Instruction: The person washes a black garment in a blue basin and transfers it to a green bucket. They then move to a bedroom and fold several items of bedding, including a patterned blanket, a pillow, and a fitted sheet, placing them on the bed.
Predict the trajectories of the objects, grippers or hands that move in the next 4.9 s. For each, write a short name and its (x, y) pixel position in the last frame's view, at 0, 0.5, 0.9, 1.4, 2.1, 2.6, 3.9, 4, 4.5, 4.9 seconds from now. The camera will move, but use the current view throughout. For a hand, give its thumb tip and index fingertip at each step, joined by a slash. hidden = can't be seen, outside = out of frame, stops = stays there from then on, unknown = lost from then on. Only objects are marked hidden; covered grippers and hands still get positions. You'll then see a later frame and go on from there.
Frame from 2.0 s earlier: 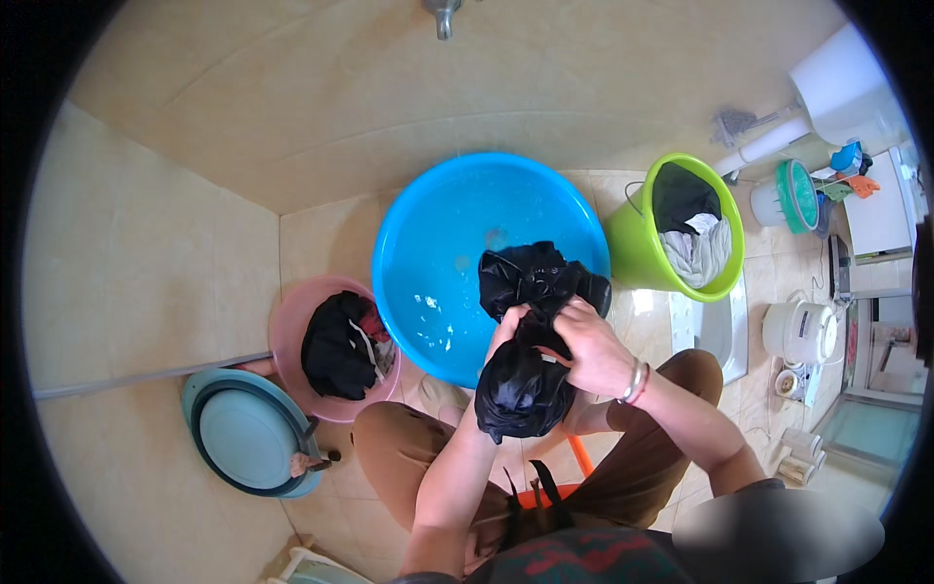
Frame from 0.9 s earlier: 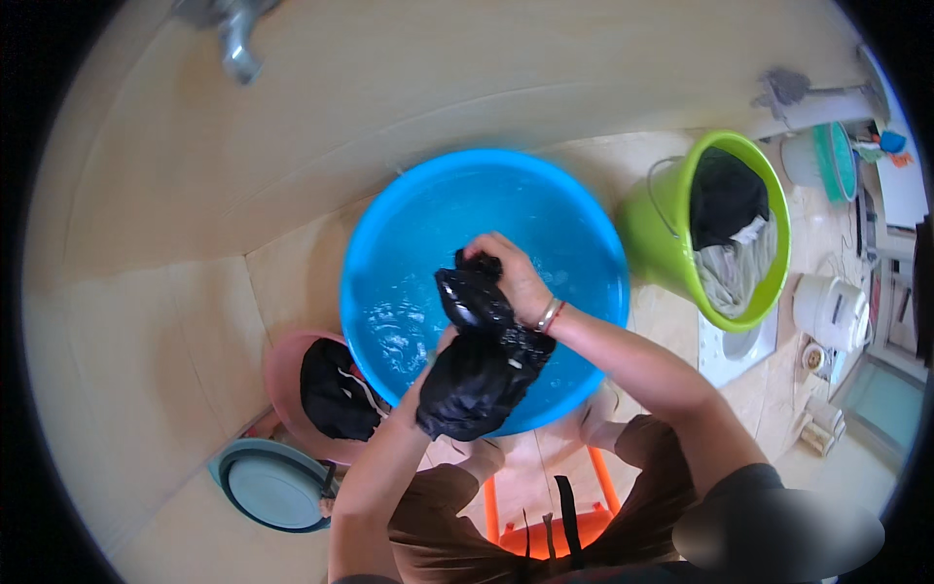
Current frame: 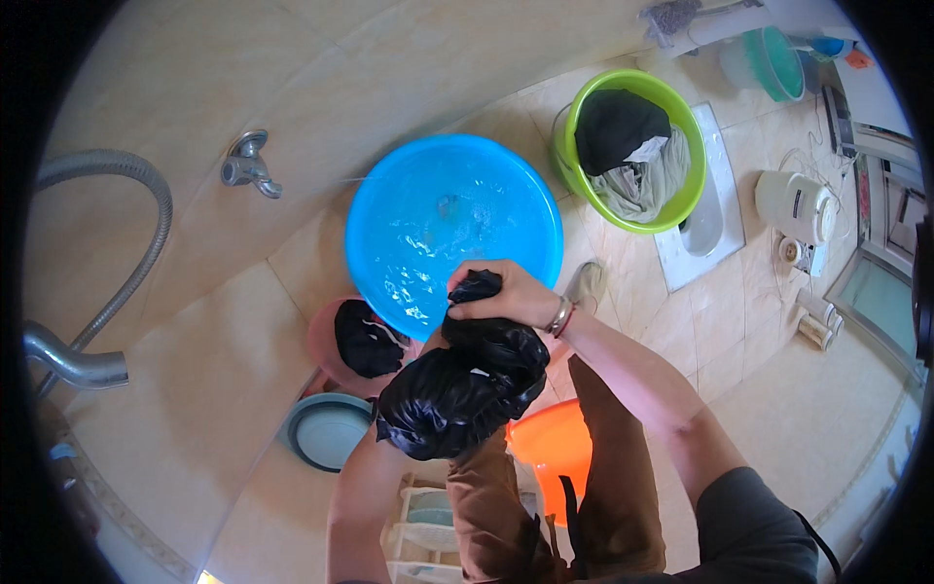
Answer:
wet black garment: (467, 374) (486, 318) (625, 221) (634, 158) (656, 177) (656, 177) (656, 177) (656, 177) (656, 177) hidden
green bucket: (632, 152) (632, 152) (632, 152) (632, 152) (632, 152) (635, 155) (724, 386) (716, 409) (819, 480) (819, 480)
left hand: (449, 312)/(470, 295) (494, 263)/(508, 247) (614, 210)/(597, 202) (625, 182)/(604, 155) (286, 208)/(306, 227) (224, 204)/(238, 220) (707, 357)/(709, 328) (718, 381)/(710, 361) (810, 414)/(796, 413) (859, 426)/(847, 427)
right hand: (457, 314)/(450, 296) (463, 236)/(460, 213) (641, 328)/(648, 252) (646, 193)/(652, 172) (495, 244)/(485, 213) (636, 229)/(633, 228) (652, 400)/(652, 396) (629, 412)/(629, 411) (762, 459)/(765, 434) unknown

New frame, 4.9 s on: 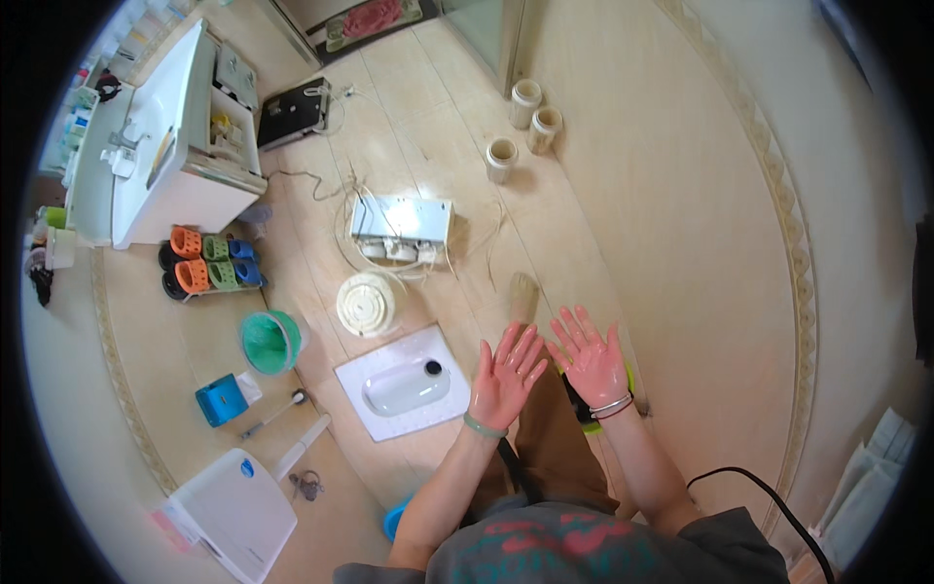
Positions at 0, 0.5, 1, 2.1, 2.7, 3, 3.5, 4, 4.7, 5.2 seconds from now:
left hand: (484, 342)/(516, 322) (469, 102)/(506, 86) outside outside outside outside outside outside outside outside

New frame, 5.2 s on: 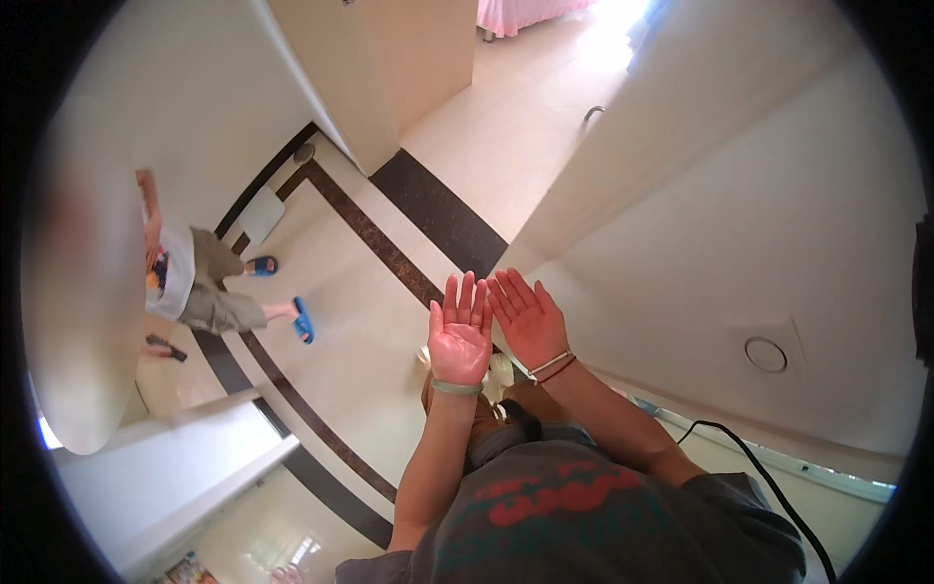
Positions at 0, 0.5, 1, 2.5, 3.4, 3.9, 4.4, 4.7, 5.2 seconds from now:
left hand: (435, 302)/(454, 276) (409, 177)/(428, 167) (439, 80)/(445, 85) outside outside outside outside outside outside
right hand: (537, 282)/(509, 270) (494, 194)/(478, 181) (513, 107)/(504, 93) outside outside outside outside outside outside

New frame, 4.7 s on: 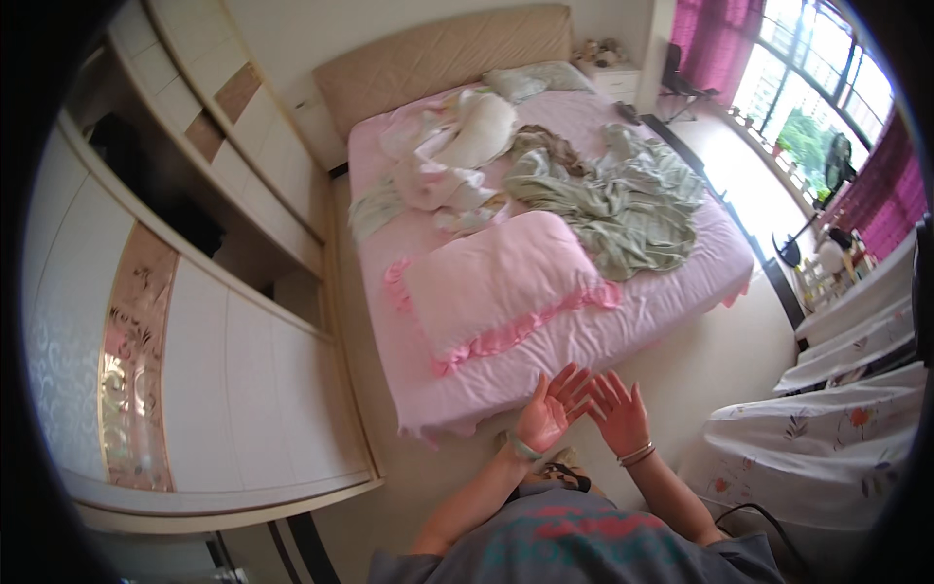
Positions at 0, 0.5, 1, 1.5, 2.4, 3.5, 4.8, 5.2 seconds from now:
pink fitted sheet: (555, 339) (555, 339) (555, 339) (555, 339) (555, 339) (555, 339) (555, 339) (382, 151)
left hand: (543, 376)/(572, 365) (436, 418)/(448, 399) (320, 424)/(329, 409) (254, 394)/(263, 381) (214, 217)/(220, 214) (222, 177)/(223, 187) (340, 143)/(341, 148) (353, 143)/(352, 143)
right hand: (637, 387)/(609, 376) (526, 397)/(506, 393) (366, 387)/(354, 386) (290, 371)/(287, 373) (241, 194)/(239, 203) (235, 192)/(239, 187) (343, 177)/(345, 182) (344, 190)/(350, 191)

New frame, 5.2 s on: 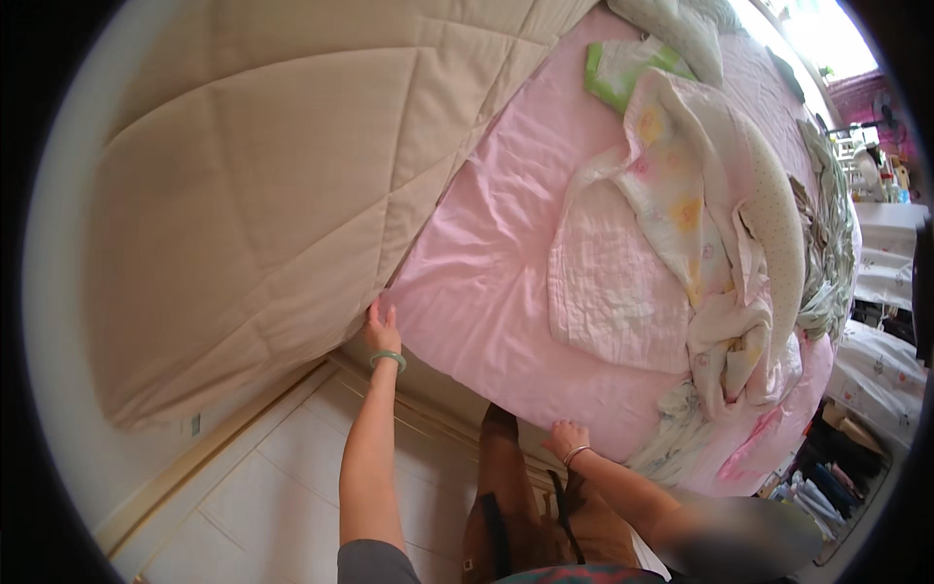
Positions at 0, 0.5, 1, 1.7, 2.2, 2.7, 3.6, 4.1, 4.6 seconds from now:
pink fitted sheet: (496, 277) (474, 286) (467, 280) (492, 296) (495, 299) (485, 301) (484, 268) (878, 228) (878, 228)
pink and white floral blanket: (700, 248) (700, 248) (700, 248) (700, 248) (700, 248) (700, 248) (700, 248) (654, 255) (704, 284)
left hand: (394, 306)/(380, 298) (366, 313)/(363, 316) (365, 337)/(353, 339) (358, 381)/(350, 381) (362, 333)/(365, 337) (372, 314)/(377, 315) (371, 320)/(376, 315) (566, 408)/(550, 374) (678, 442)/(683, 415)
right hand: (546, 436)/(559, 427) (552, 453)/(551, 450) (536, 446)/(539, 447) (488, 141)/(505, 144) (483, 145)/(489, 128) (481, 142)/(486, 123) (556, 330)/(553, 298) (629, 368)/(630, 340) (707, 463)/(720, 440)

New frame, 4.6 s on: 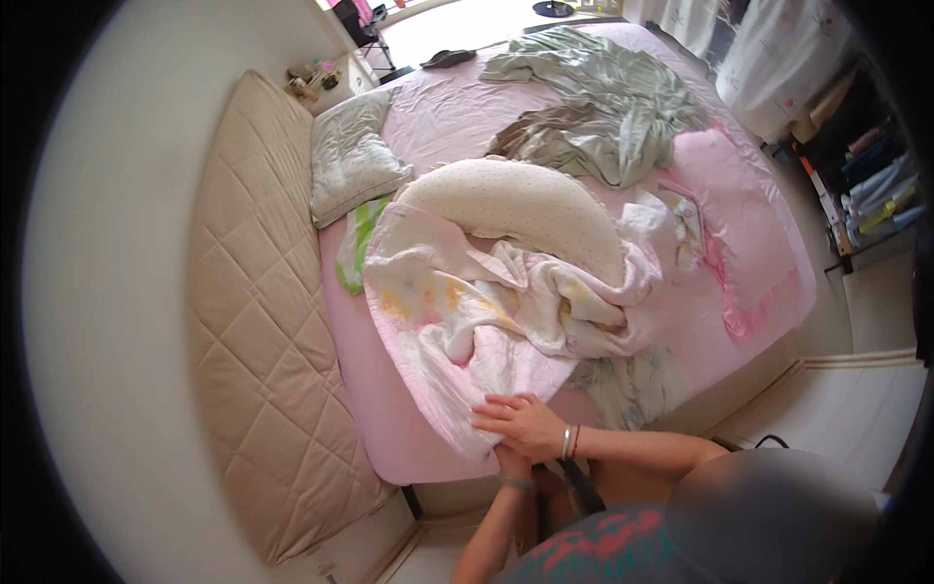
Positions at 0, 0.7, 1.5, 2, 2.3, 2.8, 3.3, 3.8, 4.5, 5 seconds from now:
pink and white floral blanket: (482, 314) (534, 349) (599, 331) (597, 354) (497, 372) (551, 307) (483, 332) (450, 358) (541, 328) (520, 368)
left hand: (520, 429)/(504, 413) (344, 536)/(361, 494) (460, 419)/(467, 400) (535, 472)/(517, 424) (356, 498)/(370, 433) (300, 402)/(332, 370) unknown
right hand: (502, 438)/(477, 426) (633, 334)/(608, 347) (575, 470)/(568, 419) (625, 395)/(615, 400) (646, 355)/(625, 353) (639, 313)/(644, 309) (615, 345)/(602, 358) (591, 343)/(559, 349) (589, 374)/(567, 365) (627, 349)/(606, 348)

